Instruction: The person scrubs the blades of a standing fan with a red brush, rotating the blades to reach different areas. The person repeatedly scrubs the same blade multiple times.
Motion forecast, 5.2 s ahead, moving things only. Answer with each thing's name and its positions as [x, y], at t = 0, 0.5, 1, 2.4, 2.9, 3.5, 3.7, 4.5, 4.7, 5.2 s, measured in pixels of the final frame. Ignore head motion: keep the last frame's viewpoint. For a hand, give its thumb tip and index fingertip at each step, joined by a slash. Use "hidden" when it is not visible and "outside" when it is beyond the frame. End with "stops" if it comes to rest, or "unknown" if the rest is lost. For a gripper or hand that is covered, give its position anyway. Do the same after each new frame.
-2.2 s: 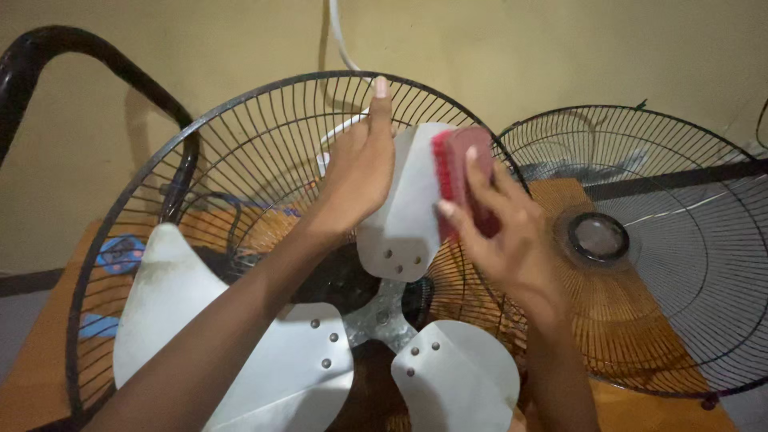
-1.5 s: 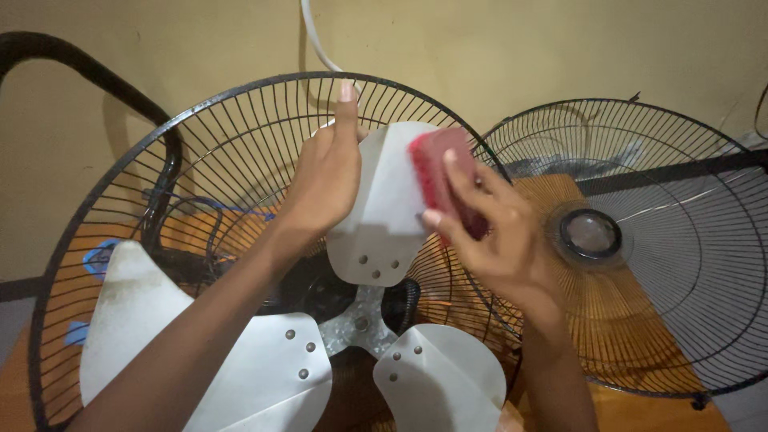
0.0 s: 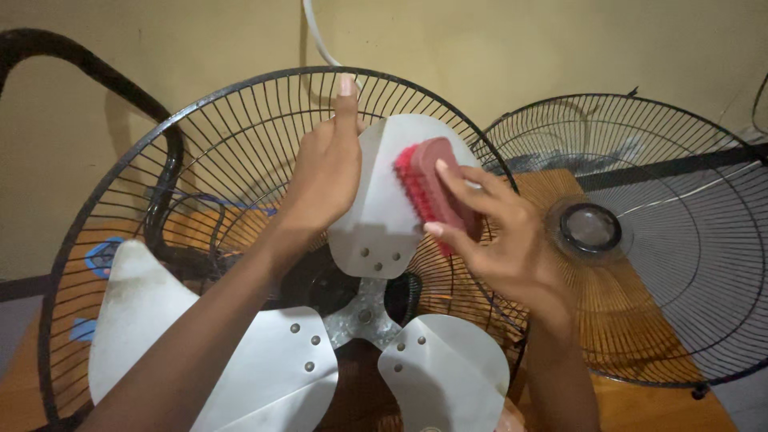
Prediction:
red scrub brush: [436, 193] [436, 189] [430, 193] [384, 121] [390, 133] [386, 146] [392, 155] [409, 175] [419, 146] [423, 155]
left hand: [346, 84]/[363, 158] [343, 82]/[364, 155] [344, 83]/[354, 166] [327, 87]/[356, 112] [329, 86]/[358, 127] [331, 92]/[357, 120] [336, 96]/[353, 97] [337, 84]/[365, 127] [339, 91]/[365, 128] [345, 114]/[336, 68]
right hand: [434, 230]/[446, 164] [436, 225]/[447, 162] [430, 228]/[439, 165] [379, 153]/[388, 95] [380, 164]/[394, 106] [380, 182]/[389, 121] [386, 191]/[396, 130] [407, 232]/[416, 152] [406, 198]/[425, 132] [412, 191]/[431, 138]

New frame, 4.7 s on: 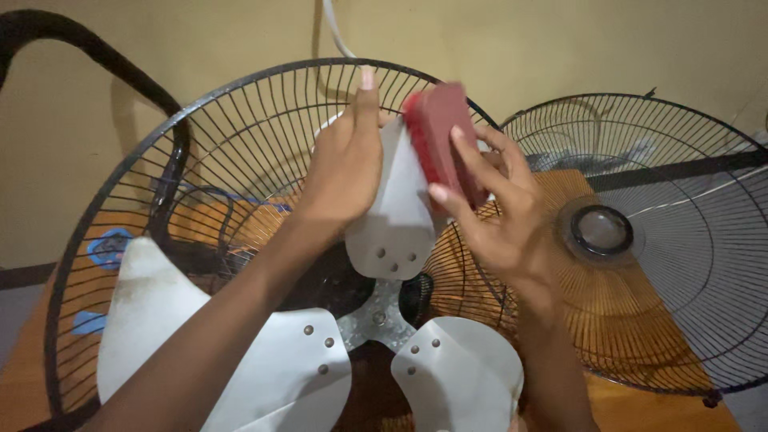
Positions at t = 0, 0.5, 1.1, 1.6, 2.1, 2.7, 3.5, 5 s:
red scrub brush: [444, 144] [447, 153] [463, 142] [417, 121] [410, 116] [412, 154] [412, 159] [437, 169]
left hand: [364, 86]/[384, 125] [367, 110]/[358, 63] [350, 84]/[380, 129] [346, 86]/[371, 117] [343, 84]/[372, 121] [342, 82]/[367, 133] [349, 95]/[372, 117] [351, 88]/[374, 120]
right hand: [429, 196]/[451, 130] [434, 189]/[455, 135] [441, 172]/[460, 121] [403, 159]/[420, 105] [398, 156]/[418, 97] [400, 199]/[420, 139] [396, 200]/[416, 141] [430, 214]/[446, 154]

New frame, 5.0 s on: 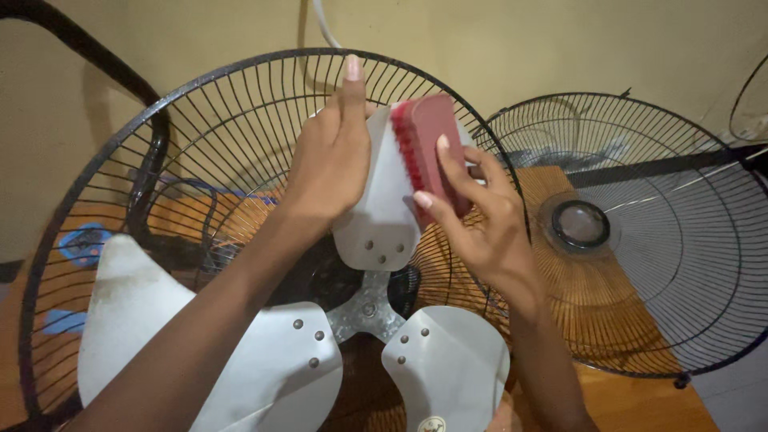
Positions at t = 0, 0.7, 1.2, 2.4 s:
red scrub brush: [430, 157] [429, 158] [452, 149] [408, 155]
right hand: [421, 201]/[438, 143] [423, 205]/[437, 146] [435, 184]/[454, 129] [419, 197]/[435, 139]

